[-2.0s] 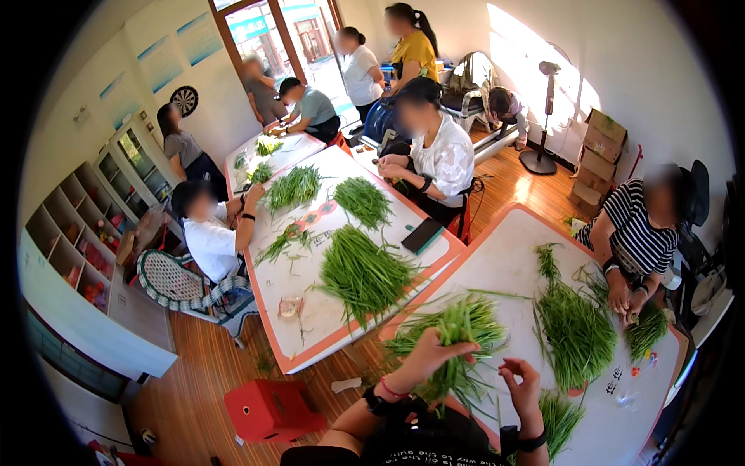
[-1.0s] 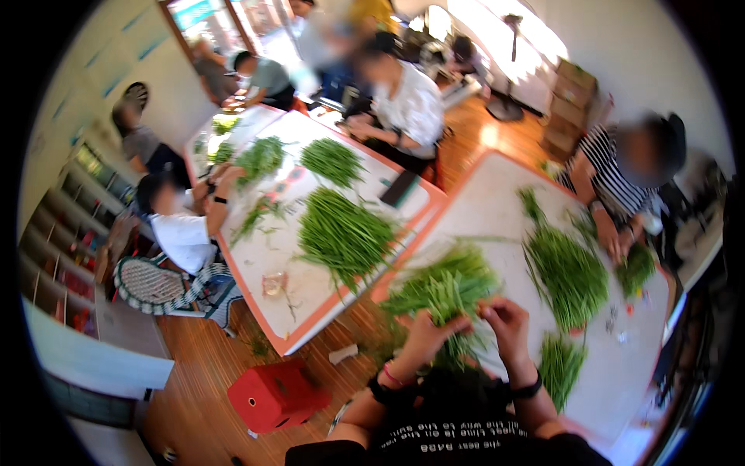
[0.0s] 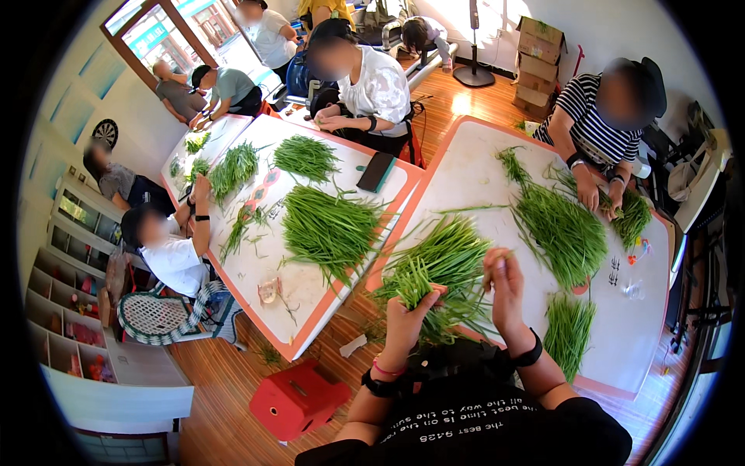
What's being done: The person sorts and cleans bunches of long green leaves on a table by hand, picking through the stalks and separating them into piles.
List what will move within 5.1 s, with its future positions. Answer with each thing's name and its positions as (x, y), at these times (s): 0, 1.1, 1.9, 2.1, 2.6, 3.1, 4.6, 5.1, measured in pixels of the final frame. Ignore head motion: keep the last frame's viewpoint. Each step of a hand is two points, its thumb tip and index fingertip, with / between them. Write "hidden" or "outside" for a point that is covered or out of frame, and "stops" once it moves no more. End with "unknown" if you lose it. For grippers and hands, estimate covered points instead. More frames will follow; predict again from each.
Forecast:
bunch of long green leaves: (419, 297) (448, 310) (429, 296) (444, 303) (424, 298) (440, 302) (439, 303) (451, 299)
left hand: (437, 291)/(441, 289) (460, 310)/(468, 309) (443, 289)/(445, 286) (458, 301)/(459, 300) (420, 279)/(430, 278) (445, 293)/(447, 287) (441, 287)/(448, 286) (446, 289)/(454, 291)
right hand: (496, 260)/(486, 264) (461, 276)/(458, 280) (492, 266)/(490, 253) (462, 277)/(465, 275) (577, 238)/(569, 235) (461, 280)/(461, 280) (462, 276)/(465, 276) (484, 258)/(475, 262)

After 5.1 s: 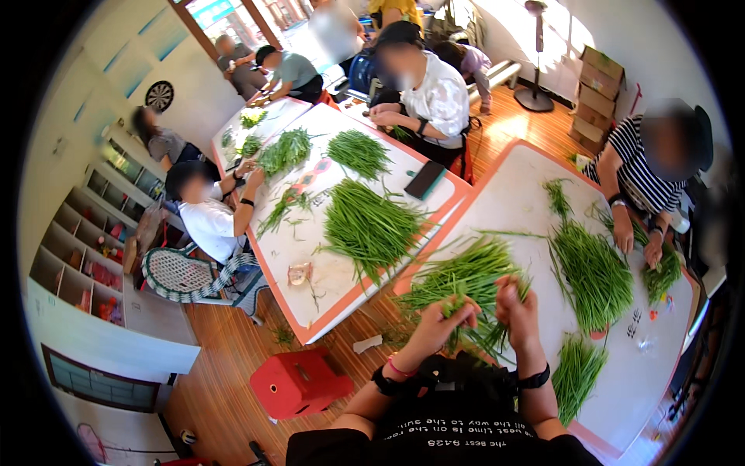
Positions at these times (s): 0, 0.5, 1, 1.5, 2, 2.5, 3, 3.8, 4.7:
bunch of long green leaves: (471, 317) (460, 315) (471, 318) (472, 321) (475, 312) (484, 318) (485, 321) (497, 316) (474, 323)
left hand: (469, 306)/(476, 310) (434, 283)/(447, 280) (475, 315)/(475, 313) (463, 307)/(471, 304) (449, 293)/(459, 293) (467, 311)/(477, 309) (472, 316)/(482, 320) (470, 314)/(481, 316) (458, 297)/(471, 279)
right hand: (511, 284)/(502, 286) (545, 276)/(536, 279) (477, 304)/(479, 302) (480, 300)/(483, 298) (519, 285)/(509, 288) (503, 286)/(498, 288) (484, 296)/(484, 294) (509, 284)/(503, 288) (455, 318)/(459, 304)

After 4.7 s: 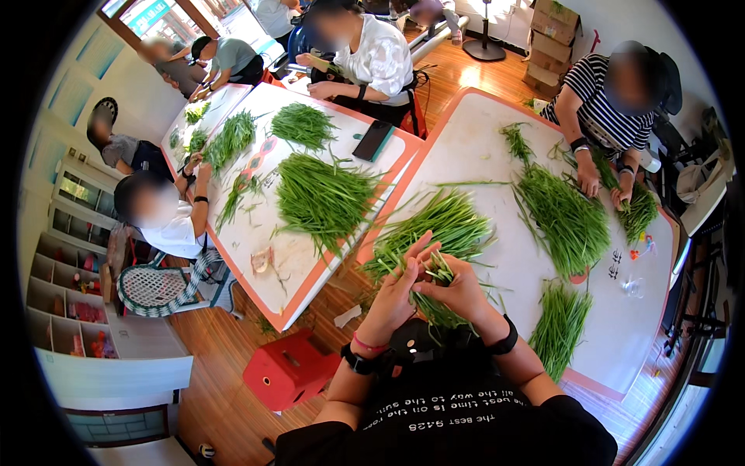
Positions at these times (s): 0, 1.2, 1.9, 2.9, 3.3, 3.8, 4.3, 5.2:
bunch of long green leaves: (440, 285) (442, 284) (453, 277) (461, 280) (459, 280) (456, 285) (585, 301) (555, 330)
left hand: (417, 260)/(429, 239) (429, 268)/(434, 266) (433, 274)/(436, 272) (432, 272)/(443, 275) (439, 276)/(449, 278) (441, 281)/(449, 267) (442, 294)/(448, 290) (468, 243)/(463, 221)
right hand: (418, 283)/(420, 267) (432, 265)/(427, 265) (438, 261)/(442, 260) (444, 262)/(443, 261) (445, 260)/(442, 258) (435, 279)/(439, 273) (629, 273)/(621, 274) (575, 309)/(590, 308)

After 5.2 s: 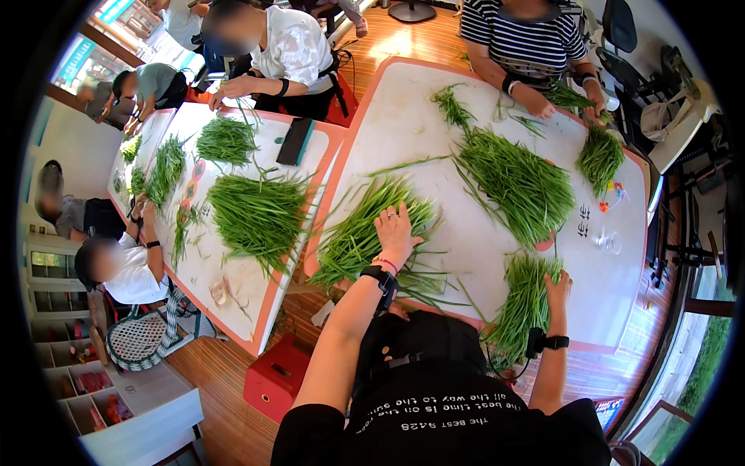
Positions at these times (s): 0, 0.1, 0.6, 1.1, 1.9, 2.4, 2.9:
bunch of long green leaves: hidden (390, 224) (370, 218) (355, 244) (372, 249) (338, 266) (328, 263)
left hand: (414, 232)/(403, 210) (408, 234)/(400, 214) (377, 215)/(373, 210) (369, 239)/(368, 237) (383, 253)/(384, 249) (339, 254)/(354, 254) (331, 253)/(342, 251)
right hand: (546, 276)/(563, 271) (547, 276)/(563, 270) (489, 252)/(497, 235) (399, 230)/(395, 208) (393, 227)/(392, 227) (371, 229)/(371, 229) (431, 232)/(414, 237)

